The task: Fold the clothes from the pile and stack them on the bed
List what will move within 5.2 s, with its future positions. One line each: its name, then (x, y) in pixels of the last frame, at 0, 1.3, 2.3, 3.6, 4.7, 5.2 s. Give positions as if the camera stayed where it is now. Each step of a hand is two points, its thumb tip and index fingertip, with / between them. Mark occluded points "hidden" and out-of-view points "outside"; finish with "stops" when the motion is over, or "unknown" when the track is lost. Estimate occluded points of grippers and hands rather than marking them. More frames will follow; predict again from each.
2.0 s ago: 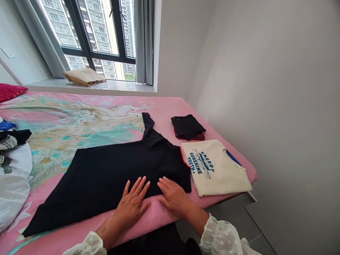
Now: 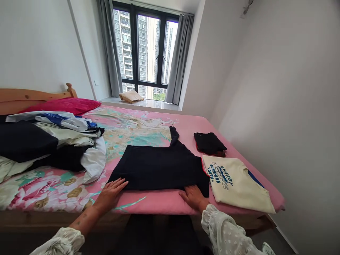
left hand: (118, 190)/(128, 182) (122, 173)/(120, 169) unknown
right hand: (181, 192)/(182, 186) (181, 190)/(184, 184) (165, 179)/(168, 169) (174, 144)/(173, 143) unknown

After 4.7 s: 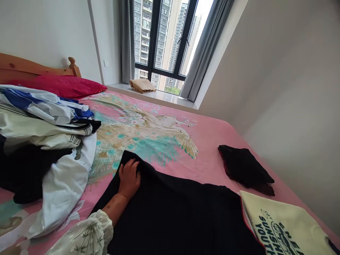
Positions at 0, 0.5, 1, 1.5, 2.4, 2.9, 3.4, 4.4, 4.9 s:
black long-sleeved shirt with red collar trim: (173, 216) (175, 220) (171, 218) (157, 215) (156, 218) (159, 217) (161, 218) (170, 223) (170, 223)
left hand: (139, 172)/(140, 163) (133, 162)/(141, 162) (125, 180)/(133, 177) (125, 177)/(132, 170) (121, 172)/(130, 166) (141, 165)/(148, 163) (134, 181)/(139, 181) (144, 187)/(147, 181) (107, 229)/(118, 211)

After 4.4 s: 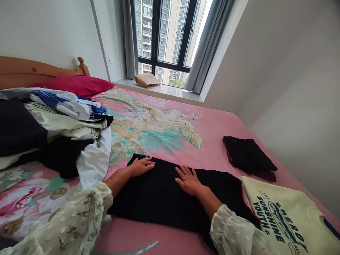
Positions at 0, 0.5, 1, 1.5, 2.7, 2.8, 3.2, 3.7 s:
black long-sleeved shirt with red collar trim: (175, 196) (175, 196) (177, 197) (186, 196) (182, 187) stops
left hand: (153, 169)/(156, 165) (127, 198)/(134, 187) (130, 196)/(133, 192) (127, 195)/(132, 192) (133, 184)/(135, 180) (133, 183)/(135, 179) (149, 213)/(153, 191) (164, 198)/(164, 180)
right hand: (176, 179)/(176, 168) (203, 196)/(199, 184) (211, 238)/(209, 212) (252, 149)/(244, 149) (211, 191)/(211, 192) (212, 192)/(211, 193) (191, 204)/(189, 187) (192, 210)/(196, 188)

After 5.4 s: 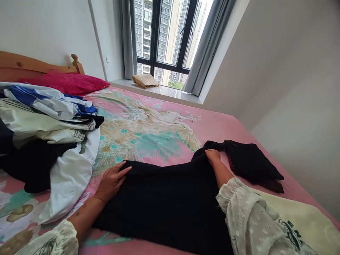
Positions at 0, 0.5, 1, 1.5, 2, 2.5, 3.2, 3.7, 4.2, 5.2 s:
black long-sleeved shirt with red collar trim: (167, 202) (174, 205) (177, 209) (180, 214) (181, 214) (180, 214) (182, 212) stops
left hand: (125, 174)/(130, 166) (120, 175)/(128, 170) (112, 171)/(118, 165) (124, 174)/(130, 171) (122, 185)/(130, 175) (122, 177)/(127, 176) (132, 200)/(139, 188) outside (111, 194)/(119, 180) (146, 198)/(146, 191)

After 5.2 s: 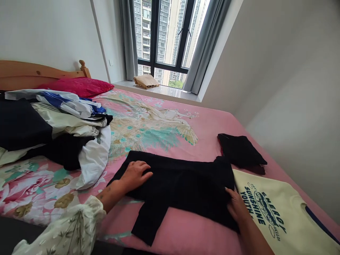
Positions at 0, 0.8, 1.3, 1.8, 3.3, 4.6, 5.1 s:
black long-sleeved shirt with red collar trim: (178, 185) (179, 184) (179, 185) (177, 183) (208, 195) (178, 184) (179, 187)
left hand: (151, 173)/(150, 170) (147, 173)/(152, 167) (138, 173)/(139, 165) (159, 180)/(160, 172) (203, 150)/(186, 148) (135, 164)/(131, 170) (138, 159)/(139, 163)
right hand: (223, 188)/(223, 185) (224, 187)/(225, 184) (225, 187)/(224, 185) (231, 171)/(229, 163) (176, 228)/(171, 217) (192, 210)/(188, 202) (199, 217)/(198, 209)

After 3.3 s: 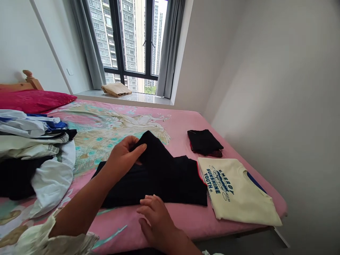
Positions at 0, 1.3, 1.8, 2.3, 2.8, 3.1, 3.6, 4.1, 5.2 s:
black long-sleeved shirt with red collar trim: (155, 178) (150, 184) (150, 186) (152, 185) (147, 185) (150, 184) stops
left hand: (147, 146)/(139, 147) (105, 176)/(100, 183) (107, 170)/(109, 173) (101, 173)/(101, 180) (102, 173)/(104, 176) (103, 173)/(104, 173) (99, 171)/(101, 174) (97, 186)/(95, 180) (103, 170)/(101, 171)
right hand: (144, 218)/(138, 211) (162, 202)/(159, 196) (169, 205)/(167, 199) (168, 205)/(167, 199) (161, 206)/(159, 200) (131, 205)/(128, 196) (134, 203)/(128, 202) (165, 214)/(164, 208) (171, 216)/(169, 212)

